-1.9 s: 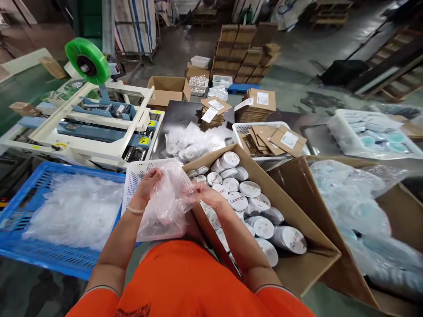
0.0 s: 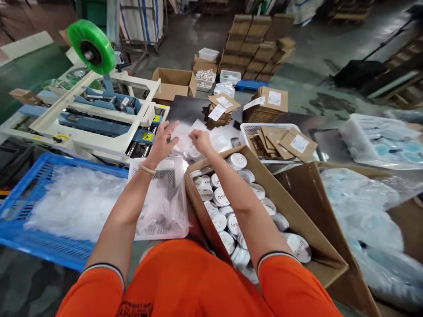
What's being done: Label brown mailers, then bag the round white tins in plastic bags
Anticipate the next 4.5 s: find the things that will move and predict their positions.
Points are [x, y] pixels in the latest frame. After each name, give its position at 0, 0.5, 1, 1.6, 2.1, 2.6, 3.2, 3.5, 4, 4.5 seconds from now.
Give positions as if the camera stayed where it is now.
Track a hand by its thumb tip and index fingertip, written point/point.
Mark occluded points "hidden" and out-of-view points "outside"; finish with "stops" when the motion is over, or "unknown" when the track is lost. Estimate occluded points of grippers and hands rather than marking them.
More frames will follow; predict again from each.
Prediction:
clear bubble bag: hidden [156, 197] [169, 195] [172, 191] [182, 187] [164, 190] [184, 164] [205, 124] hidden hidden
round white tin: [237, 161] [237, 161] [237, 161] [237, 161] [237, 161] [238, 160] [185, 164] hidden hidden hidden
clear bubble bag: hidden hidden hidden hidden hidden hidden hidden hidden [160, 202] [185, 182]
left hand: [173, 141]/[176, 132] [166, 190]/[167, 194] [165, 181]/[164, 184] [164, 167]/[157, 172] [185, 193]/[182, 194] [158, 186]/[166, 183] [173, 165]/[182, 153] [176, 155]/[179, 152] [179, 202]/[176, 205] [177, 182]/[172, 179]
right hand: [192, 138]/[189, 141] [188, 166]/[188, 164] [189, 184]/[189, 181] [186, 192]/[185, 188] [190, 181]/[195, 193] [235, 164]/[238, 160] [189, 171]/[186, 159] [215, 126]/[211, 124] [199, 160]/[197, 157] [201, 199]/[194, 188]

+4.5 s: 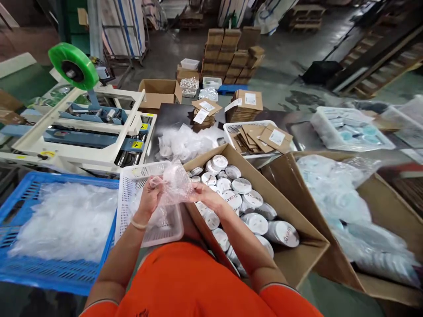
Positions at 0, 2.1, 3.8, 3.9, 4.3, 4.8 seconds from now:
clear bubble bag: [173, 183] [181, 179] [193, 144] [192, 144] hidden hidden
round white tin: hidden [187, 179] [194, 147] [193, 148] hidden hidden
left hand: [166, 184]/[161, 182] [171, 187]/[175, 176] unknown
right hand: [189, 198]/[183, 189] [188, 184]/[188, 173] [205, 150]/[205, 148] [207, 150]/[206, 148] [177, 164]/[175, 165] [172, 195]/[172, 196]

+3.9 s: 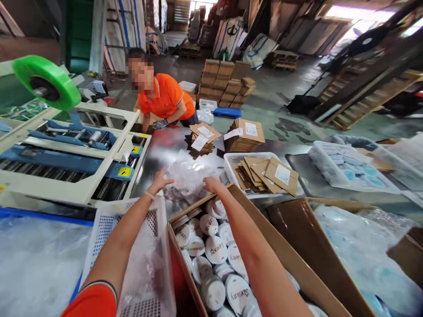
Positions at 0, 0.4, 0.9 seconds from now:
right hand: [204, 186]/[203, 183] [169, 211]/[166, 210] [159, 258]/[159, 259]

